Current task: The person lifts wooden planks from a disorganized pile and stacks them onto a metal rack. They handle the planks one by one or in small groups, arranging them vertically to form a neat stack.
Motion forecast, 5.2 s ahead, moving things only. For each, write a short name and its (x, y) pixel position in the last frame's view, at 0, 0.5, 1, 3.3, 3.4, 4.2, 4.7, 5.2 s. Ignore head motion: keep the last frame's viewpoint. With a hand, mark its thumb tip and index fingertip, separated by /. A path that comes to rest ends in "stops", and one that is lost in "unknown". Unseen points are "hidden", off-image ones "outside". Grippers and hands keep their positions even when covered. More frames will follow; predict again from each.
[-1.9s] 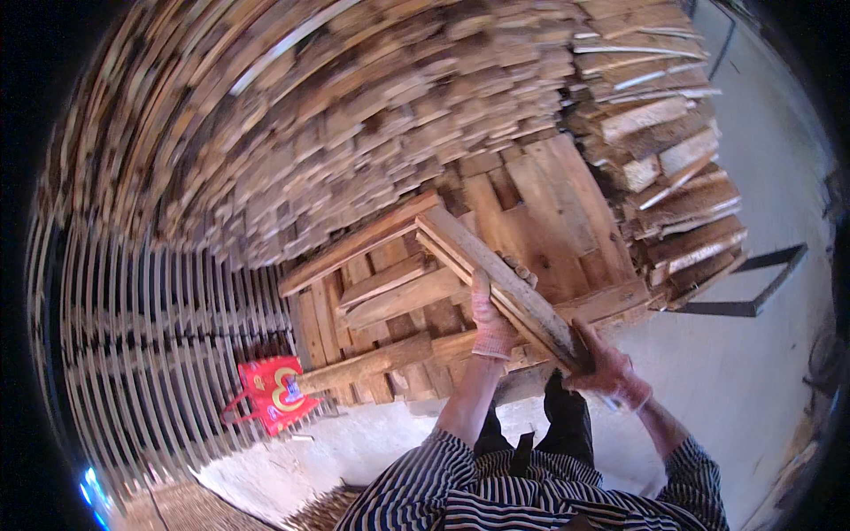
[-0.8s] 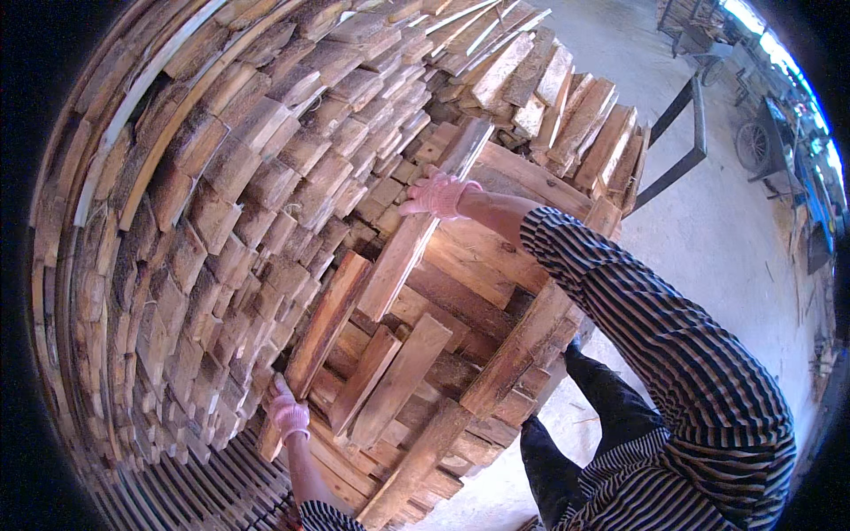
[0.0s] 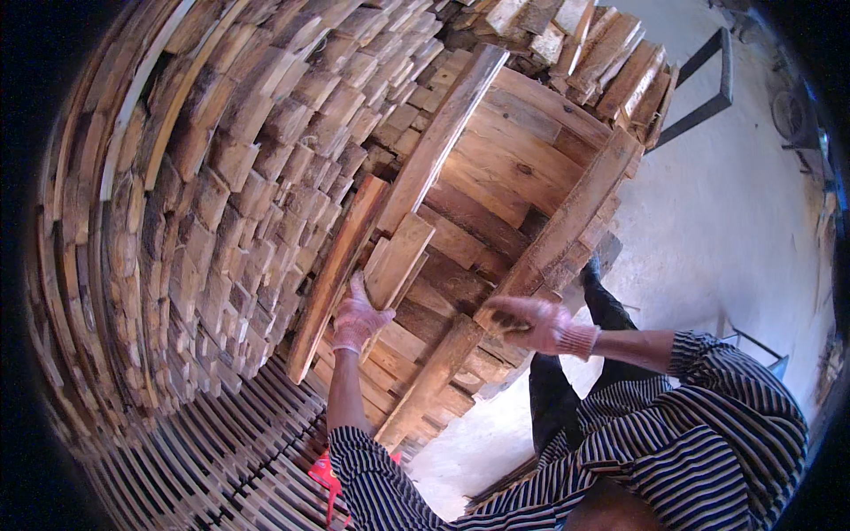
short pale plank: (397, 262) (386, 279) (388, 282) (470, 174) stops
short dark plank: (377, 269) (366, 288) (396, 331) hidden hidden hidden hidden (470, 203)
flat light brown plank: hidden hidden hidden (642, 65) (645, 73) (653, 131) (469, 76) (304, 338)
flat tan plank: hidden hidden hidden (659, 80) (662, 86) (683, 151) (564, 52) (365, 276)
long tan plank: hidden hidden hidden (673, 91) (677, 99) (671, 151) outside (309, 226)
left hand: (392, 317)/(349, 273) (370, 322)/(356, 299) (387, 337)/(339, 306) (659, 82)/(647, 96) (663, 94)/(650, 108) (676, 181)/(651, 139) (584, 179)/(481, 142) (376, 350)/(329, 311)
right hand: (499, 341)/(485, 297) (397, 312)/(406, 309) (390, 322)/(400, 311) (674, 94)/(651, 105) (680, 104)/(656, 113) (682, 153)/(655, 158) (631, 276)/(595, 157) (389, 342)/(356, 258)

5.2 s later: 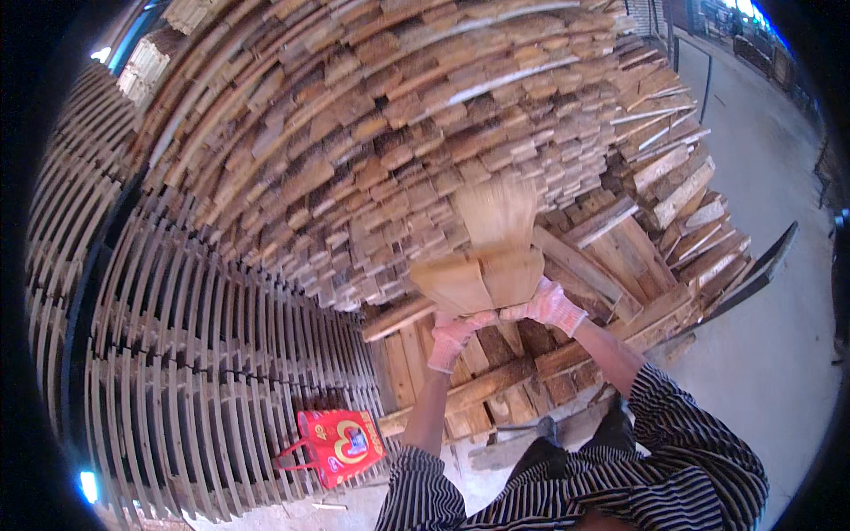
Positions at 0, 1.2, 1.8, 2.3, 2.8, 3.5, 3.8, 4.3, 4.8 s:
flat light brown plank: (452, 285) (411, 390) (397, 380) (393, 385) (376, 378) stops
flat tan plank: (509, 276) (480, 354) (484, 320) (482, 317) (483, 320) (438, 360) (394, 372) stops
long tan plank: (499, 232) (477, 366) (479, 342) (480, 335) (483, 335) (492, 335) (492, 335) (420, 358) (421, 368)
left hand: (489, 318)/(469, 286) (403, 379)/(407, 372) (420, 380)/(395, 381) (414, 386)/(391, 388) (394, 375)/(365, 373) (383, 371)/(372, 368) stops
right hand: (502, 315)/(505, 268) (472, 358)/(480, 331) (490, 351)/(494, 308) (488, 347)/(494, 308) (490, 347)/(496, 308) (436, 382)/(447, 350) (403, 375)/(406, 350) (407, 364)/(423, 345) (564, 271)/(563, 243)

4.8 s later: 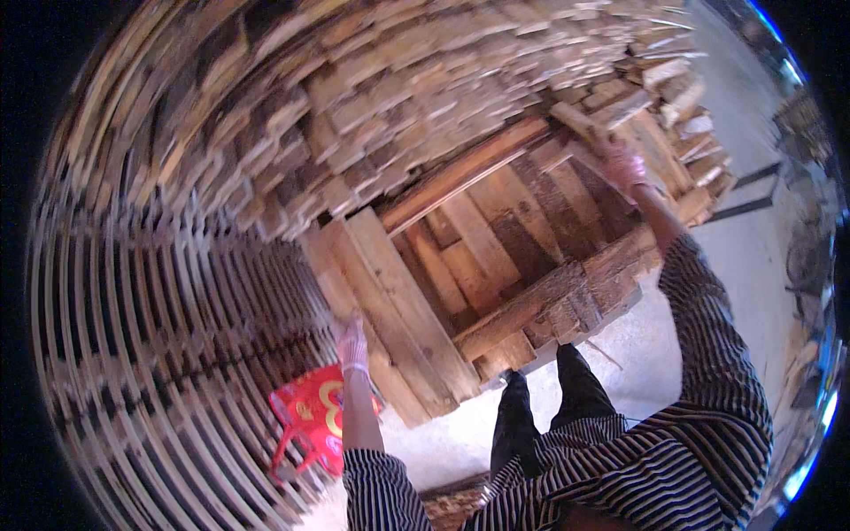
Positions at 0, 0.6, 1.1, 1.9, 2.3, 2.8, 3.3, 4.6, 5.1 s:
short pale plank: (600, 143) (506, 234) (430, 289) hidden hidden hidden hidden hidden hidden
left hand: (358, 320)/(337, 310) (363, 307)/(340, 307) (378, 296)/(341, 291) (644, 269)/(637, 217) (654, 214)/(646, 166) (673, 207)/(659, 166) (661, 213)/(648, 168) (695, 179)/(691, 154) (673, 171)/(678, 151)
right hand: (591, 161)/(589, 128) (502, 251)/(498, 206) (394, 297)/(387, 261) (594, 329)/(607, 294) (689, 291)/(704, 274) (785, 205)/(804, 216) (764, 186)/(777, 185) (765, 185)/(770, 179) (762, 184)/(768, 173)

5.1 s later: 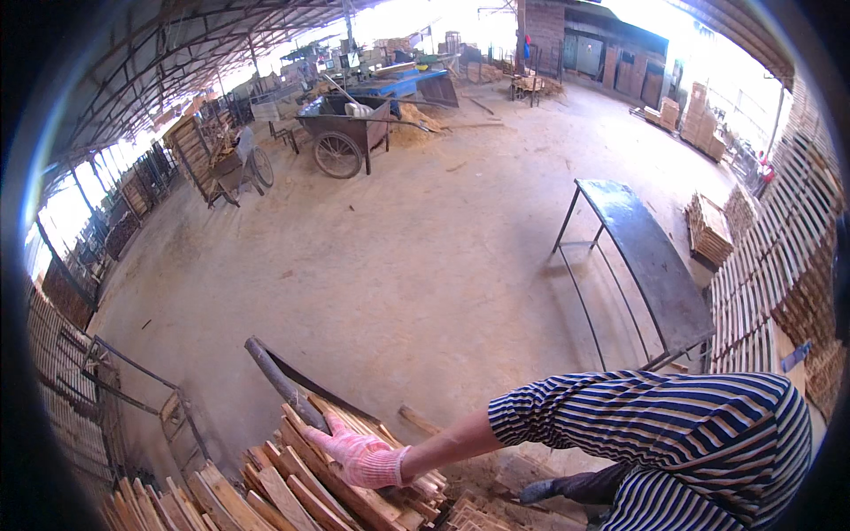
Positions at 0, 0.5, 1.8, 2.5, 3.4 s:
small bunch of tan planks: (335, 471) (338, 471) hidden hidden outside

